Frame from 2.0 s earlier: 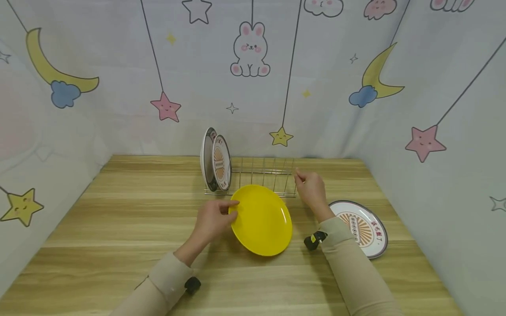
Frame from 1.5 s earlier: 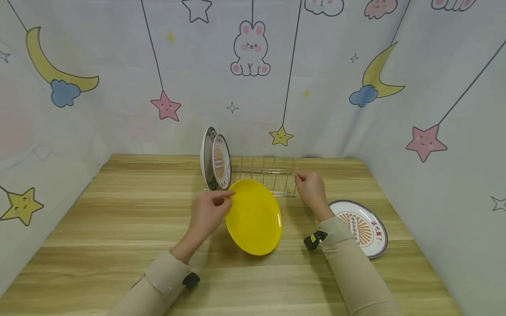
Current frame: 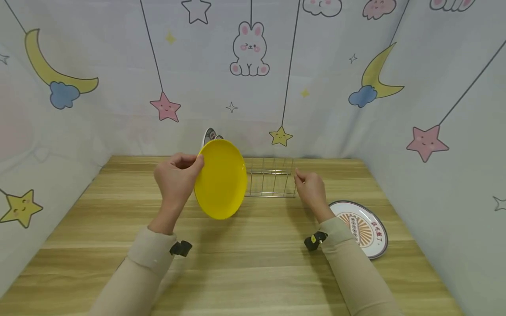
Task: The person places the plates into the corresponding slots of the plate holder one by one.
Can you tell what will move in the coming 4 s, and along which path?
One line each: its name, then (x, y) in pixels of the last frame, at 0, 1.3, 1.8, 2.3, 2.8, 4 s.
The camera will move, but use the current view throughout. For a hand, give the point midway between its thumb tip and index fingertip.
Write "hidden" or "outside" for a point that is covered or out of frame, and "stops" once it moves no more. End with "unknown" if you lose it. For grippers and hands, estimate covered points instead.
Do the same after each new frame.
yellow plate: (221, 179) (222, 161) (228, 162) stops
left hand: (198, 157) (204, 149) (217, 154) (220, 158) (223, 162) (216, 170)

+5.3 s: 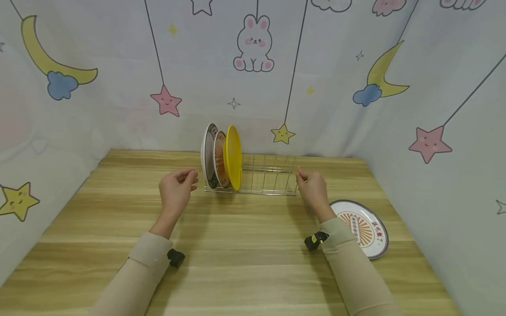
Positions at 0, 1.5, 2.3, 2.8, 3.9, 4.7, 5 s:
right hand: (291, 171) (291, 171) (291, 171) (293, 170) (303, 175) (317, 193) (322, 200)

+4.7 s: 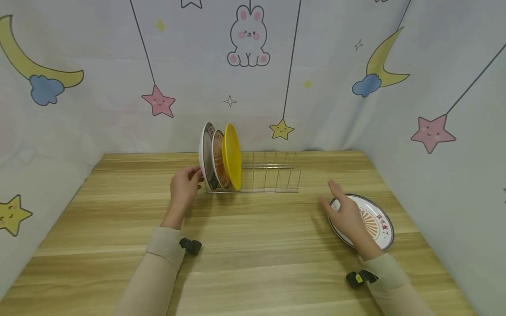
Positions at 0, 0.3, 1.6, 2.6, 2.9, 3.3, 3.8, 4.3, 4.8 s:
white plate with orange sunburst: (363, 222) (363, 222) (361, 223) (352, 218) (351, 217) (347, 213) (344, 205) (336, 197) (325, 196)
right hand: (320, 189) (325, 196) (323, 215) (317, 218) (318, 215) (318, 210) (322, 204) (324, 199) (326, 189)

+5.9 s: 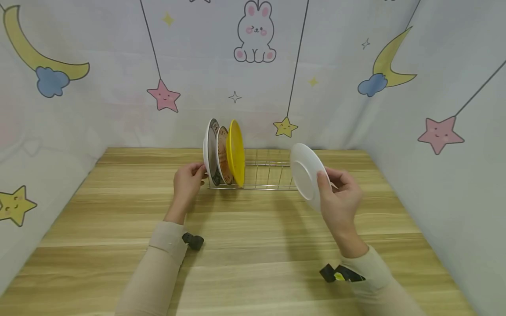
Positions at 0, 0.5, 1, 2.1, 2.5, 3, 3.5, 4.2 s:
white plate with orange sunburst: (309, 177) (291, 169) (276, 157) (261, 155) (258, 158) (255, 161) (254, 161) (248, 156)
right hand: (315, 170) (297, 162) (282, 150) (266, 148) (262, 150) (256, 154) (253, 154) (241, 173)

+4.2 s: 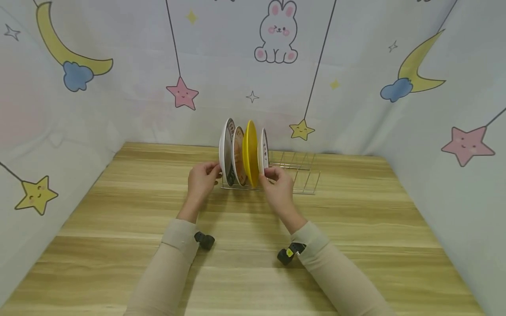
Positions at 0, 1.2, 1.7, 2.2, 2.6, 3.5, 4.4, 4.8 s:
wire plate rack: (274, 167) (274, 167) (274, 167) (274, 167) (274, 167) (283, 174) (288, 187) (287, 193)
left hand: (218, 165) (218, 165) (218, 165) (219, 165) (219, 165) (218, 165) (214, 173) (210, 175)
right hand: (256, 174) (276, 169) (291, 168) (306, 167) (312, 166) (313, 171) (313, 175) (312, 179)

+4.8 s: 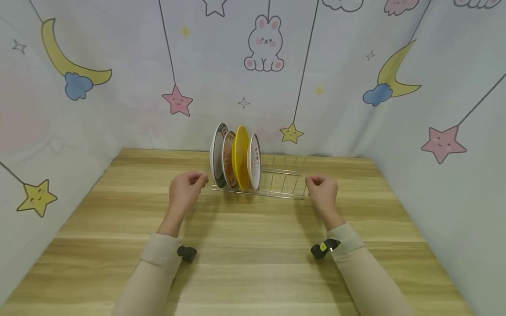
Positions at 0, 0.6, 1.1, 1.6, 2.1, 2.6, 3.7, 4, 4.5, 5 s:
yellow plate: (241, 158) (238, 159) (233, 160) (226, 158) (222, 157) (218, 158) (210, 157) stops
white plate with orange sunburst: (254, 162) (252, 164) (248, 166) (242, 166) (238, 166) (235, 167) (228, 169) stops
wire plate rack: (263, 176) (262, 181) (259, 183) (254, 186) (251, 187) stops
large dark-rimmed plate: (217, 155) (214, 155) (209, 154) (203, 153) (199, 153) (195, 152) (188, 150) stops
small orange-patterned plate: (228, 159) (225, 160) (218, 159) (210, 159) (206, 158) (202, 158) (193, 157) stops
left hand: (204, 176) (204, 178) (218, 183) (228, 186) (240, 193) (249, 195) (256, 201) stops
right hand: (301, 178) (298, 186) (293, 191) (286, 194) (280, 198) (275, 201) (262, 210) (262, 210) (283, 185) (276, 187)

